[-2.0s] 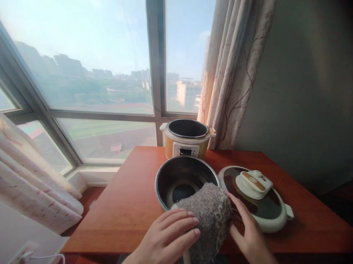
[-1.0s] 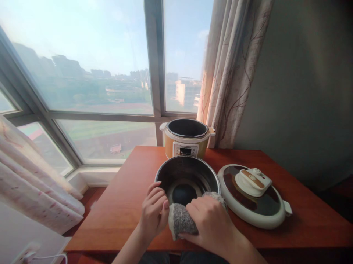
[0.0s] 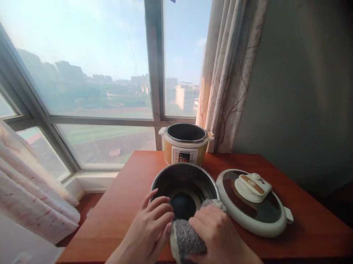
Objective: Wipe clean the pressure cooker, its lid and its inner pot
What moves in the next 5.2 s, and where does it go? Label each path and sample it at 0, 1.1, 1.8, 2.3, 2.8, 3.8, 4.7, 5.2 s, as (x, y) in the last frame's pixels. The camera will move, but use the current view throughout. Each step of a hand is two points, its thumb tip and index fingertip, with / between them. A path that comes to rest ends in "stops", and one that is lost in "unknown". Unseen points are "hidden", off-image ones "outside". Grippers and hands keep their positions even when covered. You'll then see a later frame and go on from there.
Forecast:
gray cleaning cloth: (193, 232) (192, 228) (189, 226) (192, 228) (194, 228) (194, 224) stops
left hand: (167, 226)/(176, 224) (148, 194)/(162, 191) (166, 220)/(175, 219) (152, 191)/(162, 195) (161, 225)/(176, 219) (152, 191)/(160, 192) (168, 219)/(163, 214) (156, 215)/(161, 194)
right hand: (182, 258)/(194, 234) (186, 252)/(193, 226) (180, 247)/(191, 228) (190, 253)/(194, 226) (188, 249)/(192, 225) (191, 246)/(194, 221) (187, 250)/(192, 223) (188, 247)/(191, 221)

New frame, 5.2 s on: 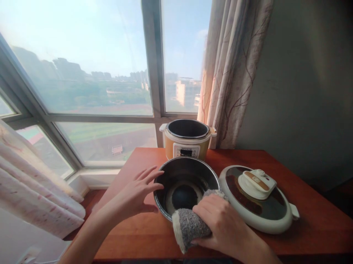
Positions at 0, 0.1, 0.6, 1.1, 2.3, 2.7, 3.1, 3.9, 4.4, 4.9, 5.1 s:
left hand: (158, 212)/(163, 192) (166, 230)/(169, 201) (177, 225)/(171, 222) (159, 205)/(158, 197) (170, 216)/(167, 215) (157, 194)/(158, 190) (153, 200)/(163, 189) (177, 224)/(171, 222) (157, 201)/(155, 198) (153, 210)/(156, 189) (169, 228)/(165, 217)

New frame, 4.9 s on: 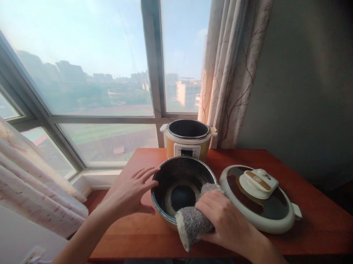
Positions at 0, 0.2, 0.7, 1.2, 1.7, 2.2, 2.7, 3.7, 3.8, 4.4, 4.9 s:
gray cleaning cloth: (197, 219) (197, 218) (198, 219) (205, 222) (203, 223) (200, 225) (200, 224) (199, 221) (199, 221) (195, 224) (193, 218)
left hand: (155, 210)/(157, 189) (171, 227)/(166, 217) (180, 230)/(172, 228) (163, 210)/(162, 207) (154, 195)/(159, 194) (180, 235)/(183, 240) (169, 219)/(165, 214) (156, 207)/(168, 203) (163, 214)/(172, 215) (165, 214)/(170, 224) (149, 180)/(152, 189)
right hand: (197, 240)/(197, 214) (195, 238)/(195, 215) (188, 252)/(198, 222) (202, 249)/(205, 223) (201, 245)/(204, 225) (191, 246)/(200, 228) (195, 255)/(200, 225) (195, 245)/(198, 220) (195, 243)/(199, 221) (191, 253)/(196, 225) (193, 244)/(194, 217)

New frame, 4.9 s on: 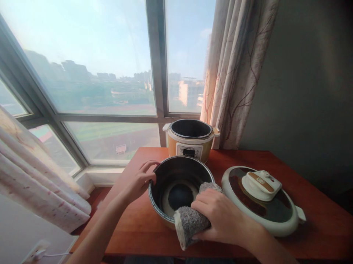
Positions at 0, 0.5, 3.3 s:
gray cleaning cloth: (195, 218) (201, 215) (184, 186)
left hand: (152, 178)/(154, 187) (142, 189)/(158, 176) (167, 158)/(182, 167)
right hand: (195, 244)/(197, 216) (208, 226)/(200, 195) (203, 165)/(204, 151)

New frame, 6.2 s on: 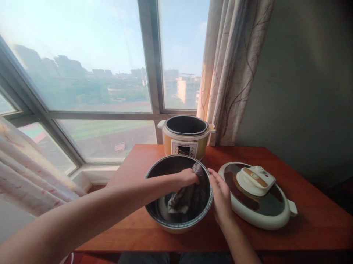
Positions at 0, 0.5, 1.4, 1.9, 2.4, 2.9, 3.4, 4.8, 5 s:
gray cleaning cloth: hidden hidden (187, 213) (198, 207) (188, 193) (185, 219) (187, 215) hidden (184, 216)
dark metal inner pot: (179, 194) (178, 194) (182, 200) (186, 201) (181, 198) (180, 197) (176, 202) (182, 198) (183, 195)
right hand: (210, 175)/(207, 169) (210, 175)/(207, 170) (214, 175)/(212, 171) (218, 202)/(220, 188) (214, 196)/(214, 182) (214, 189)/(219, 175) (211, 186)/(214, 175) (214, 183)/(216, 173) (212, 175)/(213, 165)

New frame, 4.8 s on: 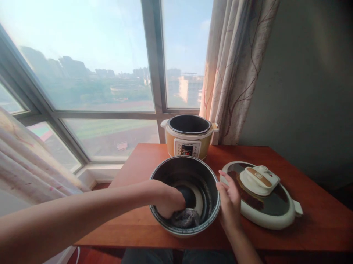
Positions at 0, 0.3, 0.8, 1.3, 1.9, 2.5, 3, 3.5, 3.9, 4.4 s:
gray cleaning cloth: hidden (188, 214) (198, 207) (195, 188) (201, 204) (197, 226) (187, 198) (203, 208) (197, 218) (206, 204)
dark metal inner pot: (185, 196) (187, 193) (188, 191) (186, 191) (186, 190) (184, 210) (183, 212) (188, 200) (192, 198) (191, 196)
right hand: (218, 182)/(219, 172) (216, 173)/(217, 164) (224, 185)/(224, 174) (214, 198)/(217, 183) (220, 188)/(224, 176) (219, 183)/(222, 174) (217, 183)/(217, 174) (216, 173)/(218, 168) (224, 175)/(221, 172) (226, 202)/(225, 190)

